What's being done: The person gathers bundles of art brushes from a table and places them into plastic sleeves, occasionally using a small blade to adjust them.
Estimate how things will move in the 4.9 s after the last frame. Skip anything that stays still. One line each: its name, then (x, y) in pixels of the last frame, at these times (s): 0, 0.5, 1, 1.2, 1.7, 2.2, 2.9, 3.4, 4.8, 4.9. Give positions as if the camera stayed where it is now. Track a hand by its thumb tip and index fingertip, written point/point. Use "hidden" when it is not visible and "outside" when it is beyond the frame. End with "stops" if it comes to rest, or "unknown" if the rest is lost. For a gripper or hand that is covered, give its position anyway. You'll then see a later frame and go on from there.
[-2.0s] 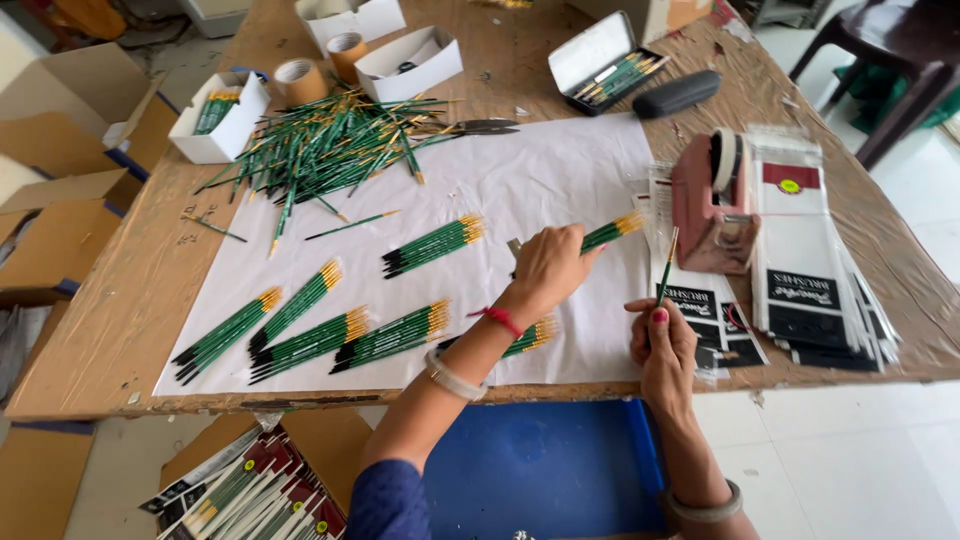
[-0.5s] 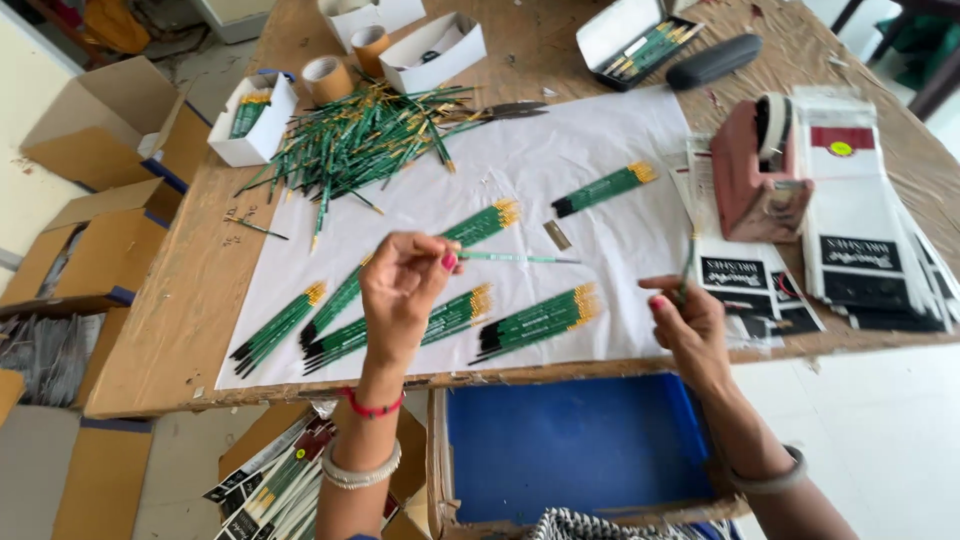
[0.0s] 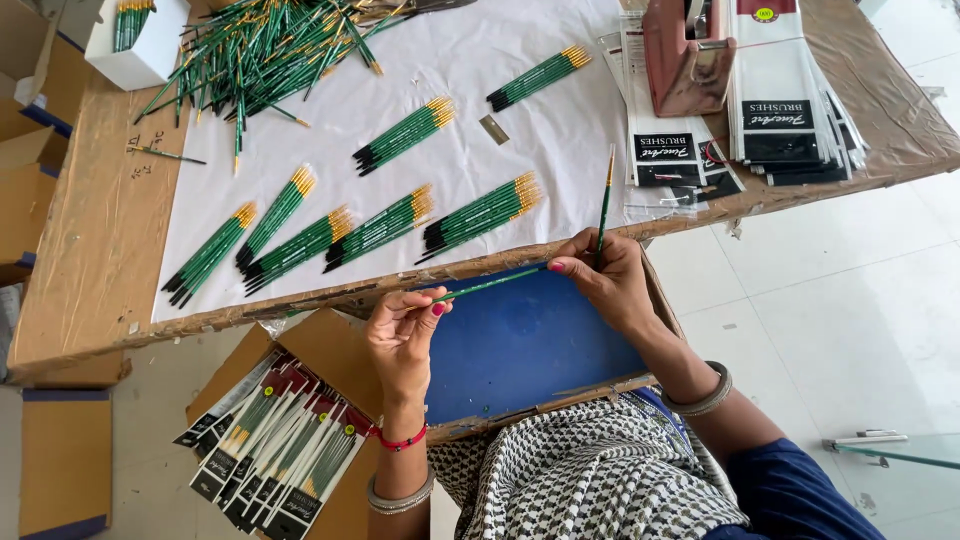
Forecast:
single green paintbrush: (477, 288) (480, 287) (481, 276) (480, 276) (480, 276) (509, 274) (540, 289) (540, 293) stops
single green paintbrush: (605, 213) (534, 187) (534, 125) (563, 106) (565, 67) (515, 42) stops
small metal blade: (494, 129) (494, 129) (494, 129) (494, 129) (494, 129) (488, 124) (573, 246) (561, 257) (552, 260) (549, 261)
left hand: (438, 305)/(430, 299) (439, 313)/(436, 297) (442, 313)/(439, 298) (438, 316)/(435, 301) (439, 320)/(434, 305) (478, 308)/(477, 299) (515, 338)/(515, 317) (517, 343)/(517, 324) stops
right hand: (557, 261)/(559, 263) (552, 253)/(553, 252) (612, 174)/(603, 163) (624, 148)/(617, 143) (592, 92)/(608, 70) (513, 144)/(522, 129) (583, 298)/(586, 280) (567, 307)/(564, 292) (564, 304)/(564, 294) (558, 307)/(560, 296)

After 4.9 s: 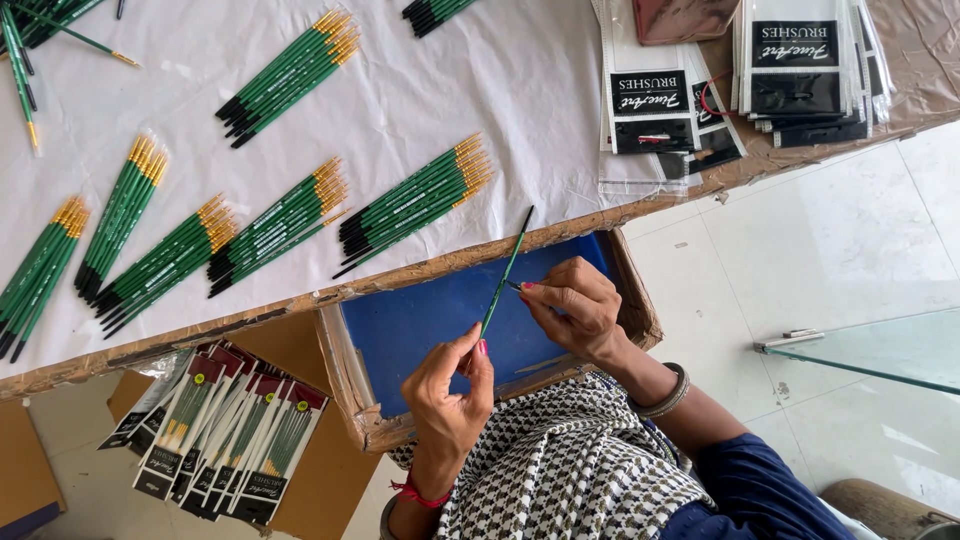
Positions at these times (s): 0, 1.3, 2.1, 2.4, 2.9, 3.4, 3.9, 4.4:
small metal blade: (514, 285) (511, 291) (503, 304) (504, 303) (516, 278) (506, 297) (518, 265) (515, 265)
right hand: (523, 293)/(526, 285) (519, 296)/(523, 289) (510, 310)/(517, 304) (512, 303)/(519, 299) (521, 289)/(527, 285) (515, 302)/(523, 298) (533, 274)/(537, 274) (530, 273)/(531, 273)

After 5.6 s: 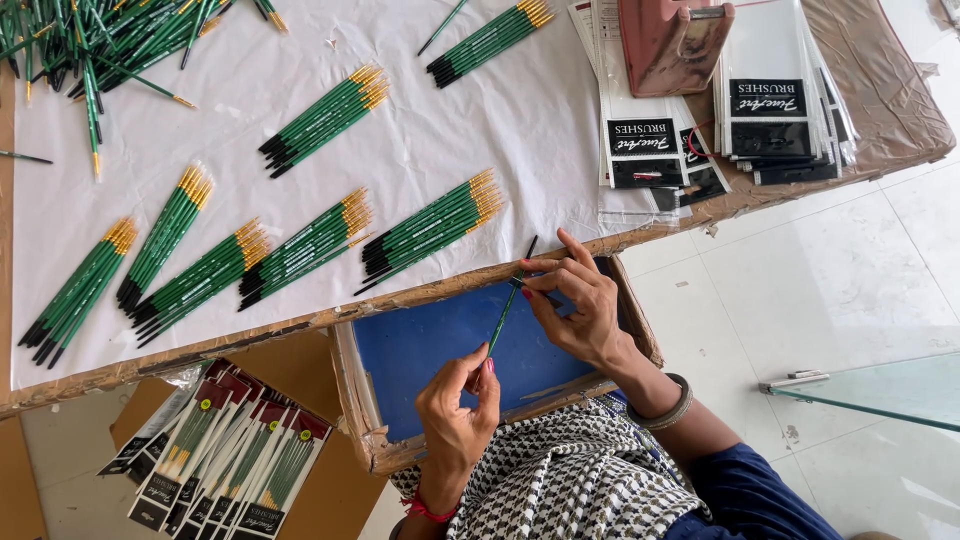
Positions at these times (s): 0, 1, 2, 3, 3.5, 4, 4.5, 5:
single green paintbrush: (507, 307) (524, 329) hidden hidden hidden hidden hidden hidden
single green paintbrush: (446, 23) (446, 23) outside hidden hidden hidden hidden hidden
small metal blade: (518, 282) (566, 125) stops
bundle of green paintbrushes: (487, 42) (487, 42) (501, 25) outside (416, 45) (386, 89) (451, 397) (457, 367)
left hand: (489, 364)/(485, 346) (473, 374)/(480, 360) outside outside outside/(416, 42) (395, 55)/(400, 111) (460, 370)/(456, 399) (460, 337)/(468, 376)
right hand: (529, 289)/(532, 287) (536, 217)/(525, 200) (607, 194)/(598, 186) unknown

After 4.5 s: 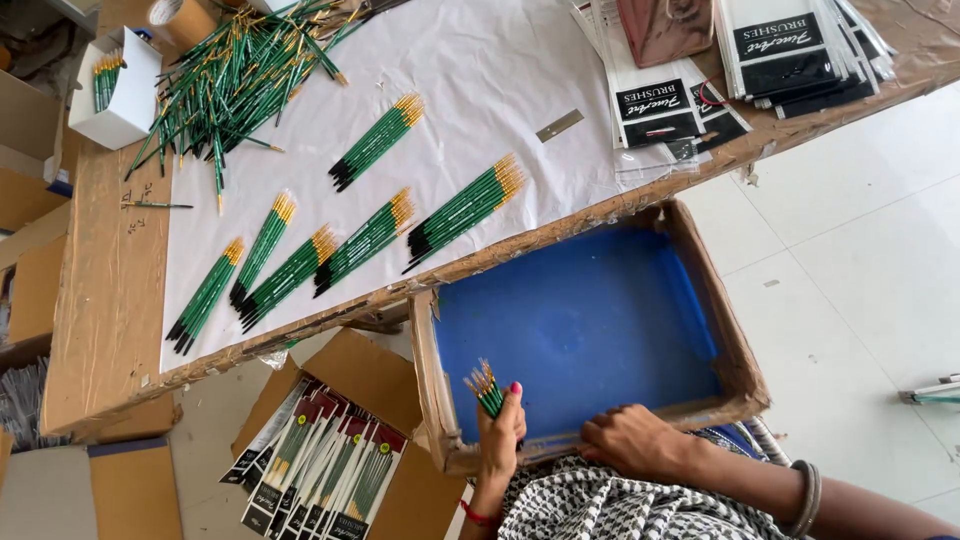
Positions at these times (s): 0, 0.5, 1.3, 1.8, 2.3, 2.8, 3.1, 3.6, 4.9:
bundle of green paintbrushes: (494, 402) (486, 355) (648, 197) (591, 152) (832, 199) (945, 251) (950, 171) hidden (728, 272)
printed plastic brush sleeve: hidden hidden hidden hidden hidden (788, 31) (777, 33) outside (641, 285)
left hand: (508, 383)/(507, 412) (491, 339)/(500, 374) (576, 464)/(555, 453) (591, 440)/(572, 413) (682, 277)/(679, 267) (788, 143)/(789, 118) (774, 91)/(768, 87) (802, 20)/(791, 13) (565, 394)/(545, 355)
right hand: (581, 451)/(592, 433) (561, 393)/(540, 390) (711, 165)/(690, 187) (569, 143)/(584, 181) (856, 157)/(813, 210) outside/(935, 267) (921, 145)/(897, 172) (774, 97)/(761, 81) (661, 296)/(656, 269)

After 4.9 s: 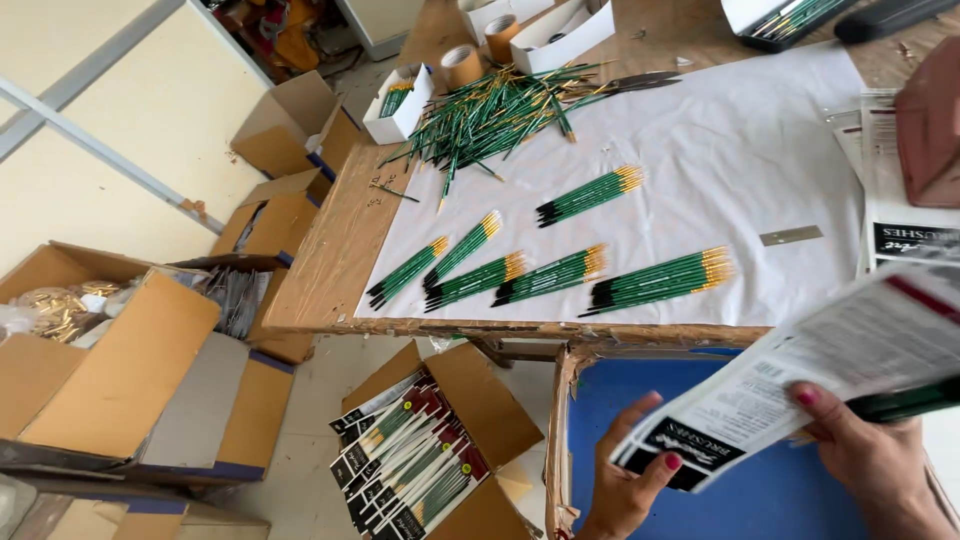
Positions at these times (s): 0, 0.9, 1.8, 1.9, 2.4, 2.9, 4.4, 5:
bundle of green paintbrushes: (897, 403) (713, 416) (757, 429) (673, 376) hidden hidden hidden hidden
printed plastic brush sleeve: (787, 375) (640, 383) (641, 374) (627, 356) (655, 381) (654, 419) (710, 458) (740, 464)
left hand: (666, 449)/(652, 407) (642, 402)/(635, 372) (649, 426)/(655, 399) (652, 426)/(659, 401) (639, 399)/(620, 394) (602, 380)/(572, 332) (675, 444)/(685, 412) (658, 469)/(670, 458)
right hand: (803, 400)/(804, 372) (671, 409)/(676, 410) (709, 403)/(703, 409) (633, 378)/(654, 390) (700, 387)/(695, 354) (671, 464)/(665, 445) (950, 415)/(934, 387) (745, 454)/(743, 456)

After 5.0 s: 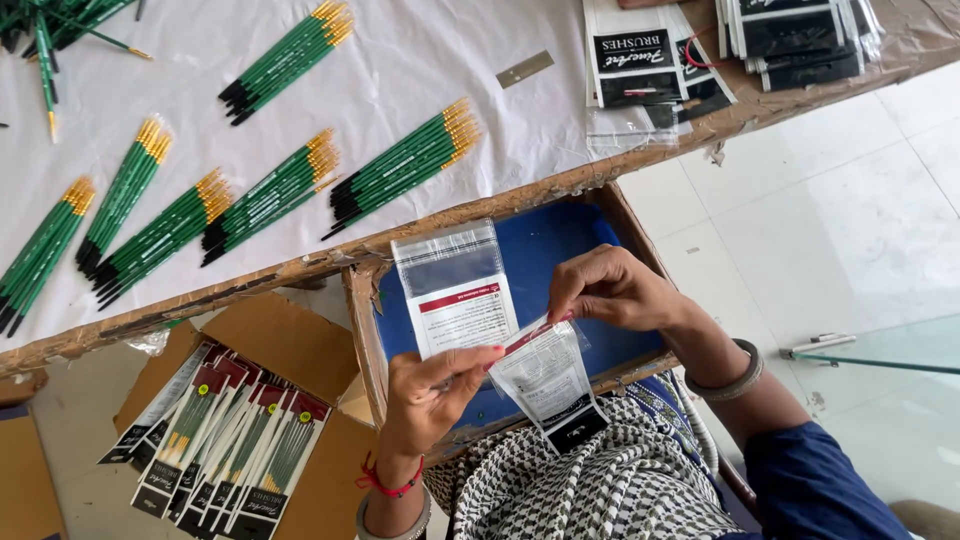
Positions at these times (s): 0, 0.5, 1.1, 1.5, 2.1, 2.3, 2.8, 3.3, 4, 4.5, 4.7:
bundle of green paintbrushes: (402, 166) (402, 166) (402, 166) (402, 166) (374, 173) (406, 155) (523, 67) (422, 278) hidden hidden hidden
printed plastic brush sleeve: (547, 382) (534, 382) (473, 319) stops
printed plastic brush sleeve: (459, 312) (444, 297) (410, 298) (439, 319) (469, 336) (464, 334) (441, 315) (447, 292) (489, 337) (529, 364) (526, 374)
printed plastic brush sleeve: hidden hidden hidden hidden hidden hidden hidden hidden (437, 312) (474, 315) (469, 326)
left hand: (486, 365)/(494, 349) (487, 344)/(482, 335) (438, 327)/(412, 293) (459, 337)/(417, 293) (476, 372)/(468, 351) (467, 372)/(461, 352) (456, 347)/(430, 319) (455, 314)/(442, 298) (411, 342)/(347, 270) (474, 321)/(489, 306) (462, 304)/(481, 280)
right hand: (559, 312)/(558, 313) (551, 323)/(554, 303) (463, 372)/(444, 276) (448, 276)/(485, 289) (390, 196)/(372, 138) (404, 169)/(395, 151) (515, 46)/(523, 102) (373, 251)/(395, 251) (525, 374)/(518, 362) (548, 366)/(543, 381) (555, 333)/(555, 332)

